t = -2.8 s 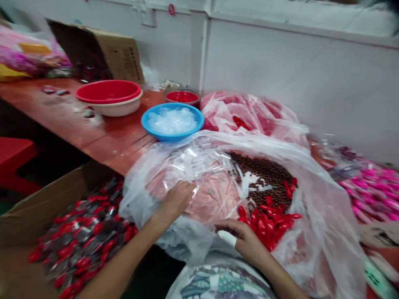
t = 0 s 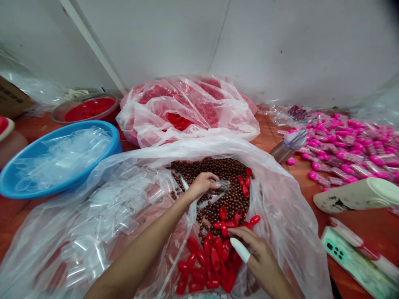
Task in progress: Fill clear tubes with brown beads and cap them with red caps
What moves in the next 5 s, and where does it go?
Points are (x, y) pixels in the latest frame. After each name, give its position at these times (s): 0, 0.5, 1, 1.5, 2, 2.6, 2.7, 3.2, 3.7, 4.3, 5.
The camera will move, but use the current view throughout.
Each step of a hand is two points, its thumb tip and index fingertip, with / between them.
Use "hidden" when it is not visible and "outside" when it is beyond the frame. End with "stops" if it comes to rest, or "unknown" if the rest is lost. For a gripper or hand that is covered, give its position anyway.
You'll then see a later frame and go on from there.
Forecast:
clear plastic tube: (221, 186) (221, 187) (208, 194) (213, 213) (214, 227) (210, 232) (210, 234) (209, 236) (213, 238) (211, 257) (203, 262)
red cap: (244, 186) (244, 186) (242, 180) (238, 185) (226, 214) (221, 226) (221, 225) (221, 229) (222, 225) (215, 231) (207, 239)
left hand: (221, 187)/(219, 182) (219, 191)/(218, 184) (206, 203)/(206, 194) (207, 226)/(209, 209) (208, 240)/(212, 225) (204, 246)/(208, 229) (205, 248)/(209, 231) (206, 251)/(211, 235) (209, 251)/(213, 234) (204, 238)/(211, 235) (190, 240)/(205, 223)
right hand: (235, 241)/(226, 231) (251, 222)/(242, 209) (246, 197)/(236, 181) (238, 194)/(237, 183) (228, 227)/(233, 218) (224, 240)/(221, 229) (223, 241)/(217, 233) (219, 250)/(212, 229) (224, 248)/(218, 226) (207, 272)/(205, 239) (195, 287)/(202, 240)

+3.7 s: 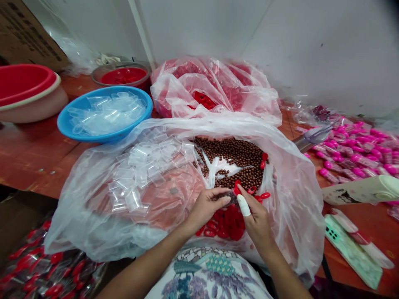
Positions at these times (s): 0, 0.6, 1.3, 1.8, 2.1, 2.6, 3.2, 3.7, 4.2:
clear plastic tube: (229, 198) (226, 211) (219, 213) (204, 214) (176, 214) stops
red cap: (238, 190) (230, 194) (222, 199) (209, 201) (179, 203) stops
clear plastic tube: hidden hidden hidden hidden hidden (203, 168) (235, 160) (242, 159) (237, 164)
left hand: (232, 200)/(233, 191) (228, 191)/(230, 193) (217, 190)/(225, 184) (201, 192)/(211, 189) (178, 167)/(181, 162) (204, 169)/(206, 164) (237, 160)/(236, 159) (243, 162)/(244, 159) (237, 167)/(237, 163)
right hand: (242, 202)/(238, 186) (224, 217)/(226, 193) (216, 224)/(225, 192) (202, 221)/(208, 196) (175, 230)/(181, 199) (240, 200)/(232, 189) (257, 203)/(249, 189) (271, 192)/(263, 168) (262, 163)/(259, 153)

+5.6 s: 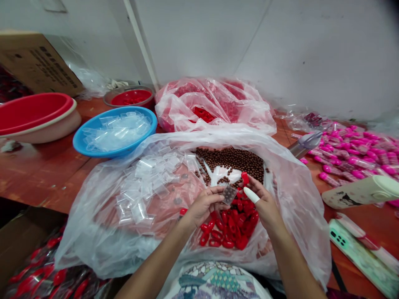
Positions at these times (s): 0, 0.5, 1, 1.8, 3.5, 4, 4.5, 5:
clear plastic tube: (229, 195) (228, 196) (227, 197) (229, 198) (202, 223) (182, 229) (182, 219) (182, 219)
red cap: (245, 179) (242, 178) (241, 186) (234, 192) (204, 211) (182, 215) (182, 207) (182, 207)
right hand: (245, 189)/(246, 175) (244, 189)/(243, 175) (241, 194)/(240, 178) (249, 206)/(236, 188) (204, 228)/(200, 203) (186, 232)/(181, 210) (206, 212)/(203, 197) (255, 213)/(239, 194)

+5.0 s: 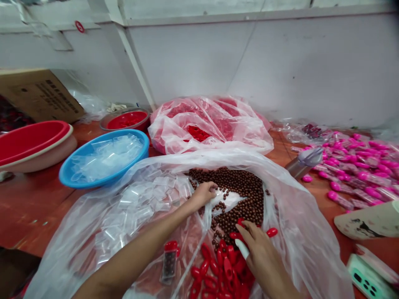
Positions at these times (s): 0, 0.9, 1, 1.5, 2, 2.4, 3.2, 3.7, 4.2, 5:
clear plastic tube: (216, 191) (238, 187) (238, 188) (227, 212) (220, 230) (219, 234) (220, 243) (221, 246) (212, 245) (215, 257)
red cap: hidden hidden hidden (242, 225) (235, 219) (224, 229) (225, 235) (223, 232) (214, 230) (217, 240)
left hand: (216, 195)/(219, 189) (238, 188)/(237, 180) (238, 190)/(237, 182) (225, 213)/(224, 204) (215, 240)/(217, 221) (219, 244)/(221, 225) (218, 248)/(223, 231) (216, 234)/(224, 224) (206, 227)/(218, 218) (208, 234)/(222, 231)
right hand: (257, 252)/(237, 226) (267, 254)/(249, 228) (267, 255)/(249, 229) (255, 234)/(246, 222) (237, 227)/(236, 213) (227, 244)/(223, 220) (234, 251)/(224, 232) (219, 257)/(220, 229) (223, 258)/(224, 227) (210, 273)/(213, 237)

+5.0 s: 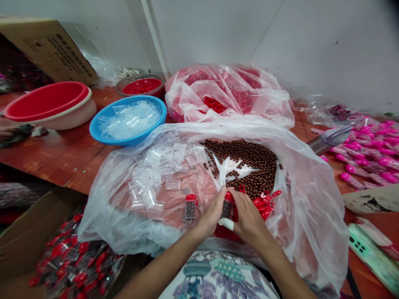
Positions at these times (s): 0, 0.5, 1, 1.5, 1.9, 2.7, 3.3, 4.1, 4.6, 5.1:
clear plastic tube: (226, 208) (205, 208) (201, 206) stops
red cap: (229, 197) (209, 196) (204, 197) stops
clear plastic tube: hidden hidden hidden (225, 163) (245, 165) (247, 173) (238, 194) (230, 203) (224, 202) (226, 206)
red cap: hidden hidden hidden (236, 195) (236, 201) (265, 190) (246, 184) (234, 192) (225, 191) (229, 194)
left hand: (225, 187)/(235, 189) (200, 181)/(206, 176) (194, 165)/(194, 162) (232, 162)/(235, 160) (255, 159)/(254, 157) (258, 165)/(257, 161) (241, 200)/(243, 186) (228, 187)/(237, 187) (221, 186)/(230, 181) (223, 187)/(234, 194)
right hand: (224, 216)/(229, 190) (204, 215)/(207, 192) (231, 202)/(226, 190) (259, 209)/(242, 189) (263, 208)/(254, 183) (277, 186)/(275, 178) (258, 189)/(251, 179) (230, 211)/(233, 188) (241, 205)/(240, 194) (222, 216)/(229, 189)

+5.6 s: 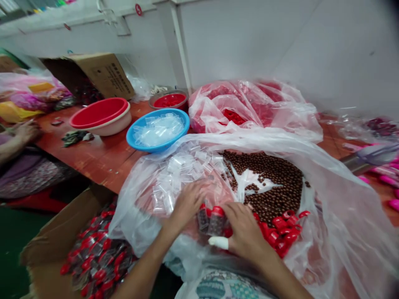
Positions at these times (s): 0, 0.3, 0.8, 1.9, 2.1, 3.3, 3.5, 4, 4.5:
clear plastic tube: (216, 224) (206, 222) stops
red cap: (218, 212) (210, 213) stops
clear plastic tube: hidden hidden (250, 169) (272, 175) (280, 176) (276, 175) (281, 176) (276, 193) (269, 211)
red cap: hidden hidden hidden hidden hidden (301, 219) (300, 217) (307, 203) (281, 196)
left hand: (206, 196)/(210, 187) (200, 190)/(206, 182) (255, 173)/(255, 168) (271, 175)/(270, 172) (278, 177)/(276, 173) (276, 176)/(275, 172) (282, 177)/(278, 173) (279, 201)/(276, 189) (268, 216)/(272, 205)
right hand: (215, 239)/(219, 208) (222, 227)/(223, 204) (273, 231)/(263, 220) (277, 235)/(269, 220) (274, 238)/(268, 230) (301, 228)/(292, 216) (304, 227)/(299, 215) (303, 216)/(300, 204) (287, 211)/(284, 196)

